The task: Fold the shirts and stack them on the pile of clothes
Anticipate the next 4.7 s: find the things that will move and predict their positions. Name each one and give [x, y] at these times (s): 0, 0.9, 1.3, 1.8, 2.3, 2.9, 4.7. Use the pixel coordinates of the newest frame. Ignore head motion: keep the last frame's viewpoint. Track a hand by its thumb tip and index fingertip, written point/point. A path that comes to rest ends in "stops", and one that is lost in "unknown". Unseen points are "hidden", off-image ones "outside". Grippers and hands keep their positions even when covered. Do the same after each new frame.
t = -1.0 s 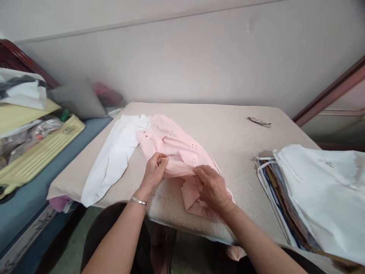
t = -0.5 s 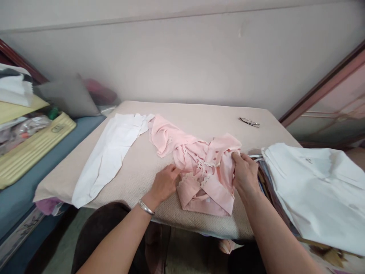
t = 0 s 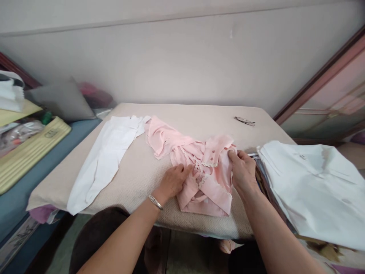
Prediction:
pink eyelet shirt: [195, 163] [195, 162] [185, 160] [186, 153] [186, 152] [181, 152] [183, 81]
left hand: [180, 176]/[192, 165] [178, 170]/[181, 171] [185, 165]/[186, 177] [177, 156]/[187, 163] [190, 164]/[205, 176] [191, 176]/[197, 161] unknown
right hand: [230, 150]/[230, 157] [229, 152]/[235, 144] [199, 169]/[197, 161] [186, 173]/[181, 169] [208, 161]/[204, 169] [188, 184]/[186, 186] unknown

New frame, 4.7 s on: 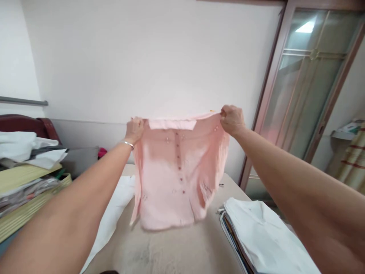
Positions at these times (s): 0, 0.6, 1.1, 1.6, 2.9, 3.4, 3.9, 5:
pink eyelet shirt: [178, 169] [174, 196] [177, 214] [176, 214] [177, 209] [176, 197] [179, 198] [178, 210]
left hand: [143, 120]/[144, 126] [134, 213]/[139, 209] [140, 250]/[152, 237] [155, 256]/[154, 263] [164, 219]/[164, 215] [169, 233]/[172, 237] [169, 232]/[170, 235] [169, 232]/[170, 233]
right hand: [223, 115]/[220, 116] [223, 208]/[215, 207] [212, 249]/[206, 244] [202, 255]/[196, 255] [186, 211]/[189, 216] [144, 202]/[148, 201] [163, 187]/[164, 189] [165, 180]/[167, 181]

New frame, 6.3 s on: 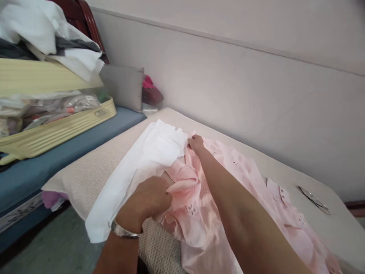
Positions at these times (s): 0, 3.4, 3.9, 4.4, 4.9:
pink eyelet shirt: [228, 198] [217, 206] [215, 201] [244, 214] [240, 214]
left hand: [162, 196]/[161, 198] [194, 136]/[191, 132] [234, 157]/[227, 150] [260, 176]/[266, 175] [276, 177]/[278, 174]

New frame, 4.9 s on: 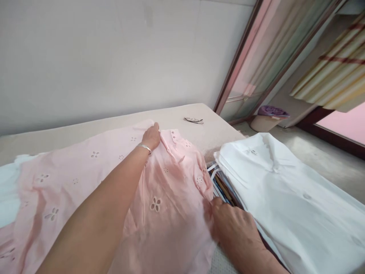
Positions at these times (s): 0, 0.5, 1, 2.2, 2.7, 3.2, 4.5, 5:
pink eyelet shirt: [134, 202] [120, 216] [119, 236] [109, 267] outside [75, 250] [94, 218] [91, 235]
left hand: [157, 132]/[159, 127] [141, 148]/[137, 138] [88, 176]/[86, 170] outside outside outside unknown
right hand: [216, 205]/[218, 212] [166, 236]/[166, 210] [165, 238]/[166, 205] [167, 237]/[166, 209] unknown

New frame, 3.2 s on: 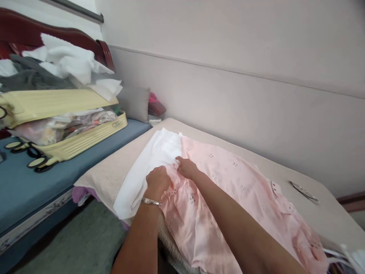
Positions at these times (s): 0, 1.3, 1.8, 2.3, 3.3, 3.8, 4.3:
pink eyelet shirt: [228, 198] [220, 189] [222, 197] [226, 206] [236, 217] [232, 216] [234, 211]
right hand: [180, 166]/[177, 161] [219, 219]/[231, 209] unknown

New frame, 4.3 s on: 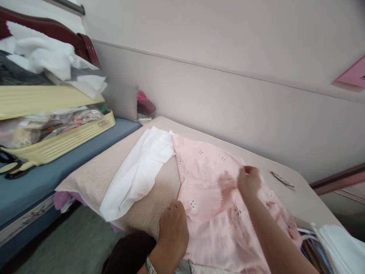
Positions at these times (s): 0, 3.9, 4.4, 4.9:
pink eyelet shirt: [220, 202] [230, 211] [232, 208] [233, 207]
left hand: [177, 215]/[180, 211] [185, 225]/[187, 227] [185, 229]/[188, 223] [190, 229]/[190, 228]

